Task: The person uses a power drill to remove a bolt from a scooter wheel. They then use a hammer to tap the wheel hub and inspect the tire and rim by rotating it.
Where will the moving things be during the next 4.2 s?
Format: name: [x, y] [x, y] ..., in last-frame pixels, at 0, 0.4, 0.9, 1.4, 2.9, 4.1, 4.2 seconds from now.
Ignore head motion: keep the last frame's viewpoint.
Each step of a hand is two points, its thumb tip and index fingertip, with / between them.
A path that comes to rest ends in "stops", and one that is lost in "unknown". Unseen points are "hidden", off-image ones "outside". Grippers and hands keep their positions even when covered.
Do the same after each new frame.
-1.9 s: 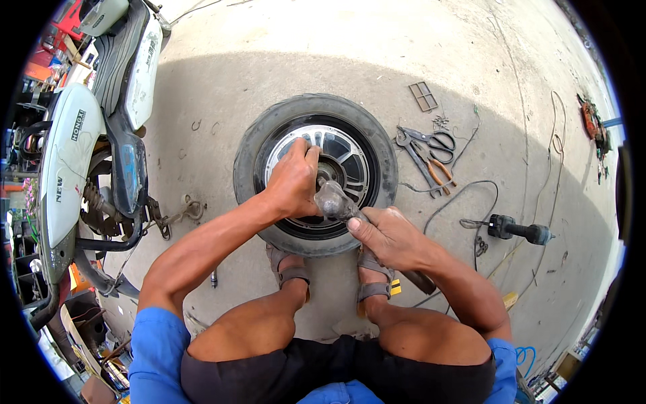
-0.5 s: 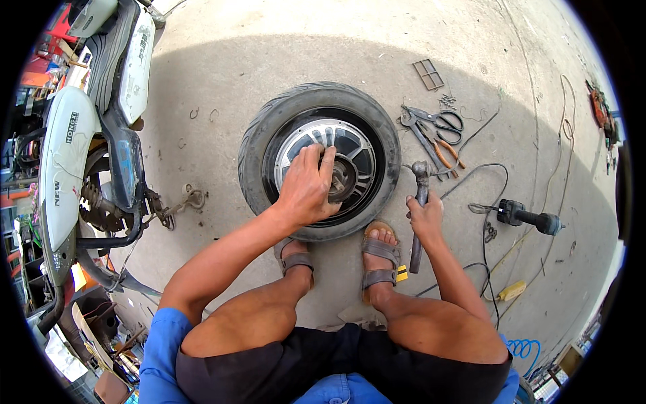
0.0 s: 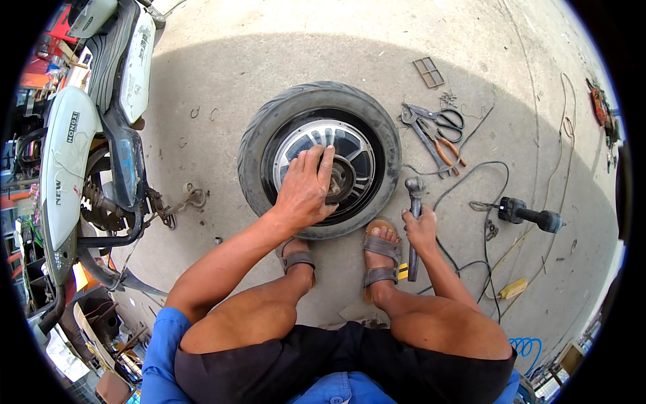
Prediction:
ball-peen hammer: [415, 220] [416, 216] [418, 206] stops
scooter wheel with hub motor: [320, 161] [320, 161] [318, 159] [320, 159] [325, 160] [317, 139] [308, 140]
left hand: [332, 203]/[332, 147] [331, 198]/[330, 150] [329, 199]/[329, 149] [318, 187]/[300, 171] [332, 206]/[345, 148] [321, 165]/[321, 109] [314, 163]/[307, 109]
right hand: [405, 211]/[413, 217] [406, 214]/[416, 215] [403, 203]/[415, 198] [350, 171]/[356, 160] [357, 180]/[357, 164] [393, 158]/[401, 159] [411, 193]/[425, 191]

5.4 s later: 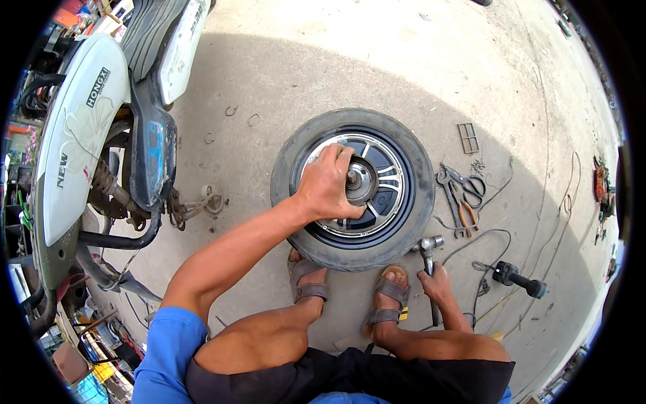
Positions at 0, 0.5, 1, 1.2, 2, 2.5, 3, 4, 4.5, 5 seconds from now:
ball-peen hammer: [430, 272] [440, 278] [466, 266] [479, 250] [483, 213] [560, 198] [556, 212] [521, 223] [520, 209] [504, 226]
scooter wheel with hub motor: [353, 189] [347, 187] [354, 187] [354, 187] [370, 183] [370, 173] [375, 172] [376, 182] [376, 175] [378, 184]
left hand: [358, 204]/[351, 151] [361, 211]/[353, 152] [368, 212]/[363, 152] [367, 215]/[361, 154] [382, 208]/[380, 146] [384, 200]/[380, 136] [387, 198]/[383, 137] [385, 201]/[382, 140] [383, 198]/[381, 137] [390, 208]/[389, 146]
right hand: [422, 273]/[432, 274] [424, 272]/[429, 278] [447, 257]/[451, 264] [455, 247]/[459, 257] [427, 228]/[435, 237] [457, 222]/[459, 240] [456, 222]/[457, 237] [439, 221]/[446, 242] [453, 217]/[450, 243] [434, 220]/[434, 240]

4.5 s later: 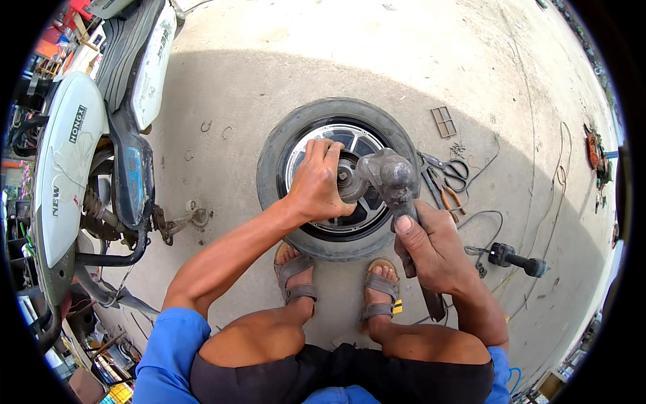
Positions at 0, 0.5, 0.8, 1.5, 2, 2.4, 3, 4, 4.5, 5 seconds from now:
ball-peen hammer: [406, 217] [378, 221] [378, 224] [381, 230] [439, 238] [432, 281] [425, 289] stops
scooter wheel with hub motor: [338, 180] [340, 188] [342, 192] [351, 199] [344, 199] [346, 207] [344, 206] [356, 206] [359, 205] [353, 220]
left hand: [347, 199]/[338, 145] [354, 208]/[346, 152] [352, 209]/[344, 157] [360, 218]/[357, 167] [345, 222]/[344, 172] [340, 251]/[355, 207] [343, 255]/[361, 213] [364, 245]/[306, 201] [362, 244]/[307, 200] [358, 259]/[307, 201]
right hand: [391, 216]/[399, 237] [377, 219]/[387, 235] [378, 222]/[392, 237] [385, 226]/[398, 242] [432, 231]/[439, 241] [425, 283]/[435, 285] [364, 235]/[389, 190] [381, 231]/[400, 196] [381, 230]/[402, 196] [372, 250]/[400, 216]

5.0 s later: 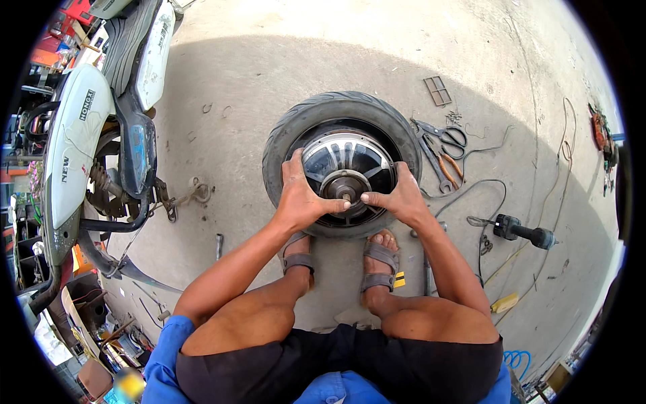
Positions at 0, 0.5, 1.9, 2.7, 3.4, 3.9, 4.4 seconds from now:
scooter wheel with hub motor: [342, 168] [332, 220] [340, 198] [346, 173] [352, 175] stops
left hand: [348, 206]/[297, 151] [331, 250]/[284, 186] [338, 231]/[308, 188] [353, 202]/[306, 174] [353, 191]/[321, 167] [346, 193]/[324, 170] [345, 195]/[323, 171]
right hand: [362, 198]/[392, 168] [368, 238]/[411, 209] [372, 203]/[389, 191] [367, 186]/[393, 175] [376, 189]/[398, 180] [386, 160]/[396, 178] [383, 158]/[393, 176]

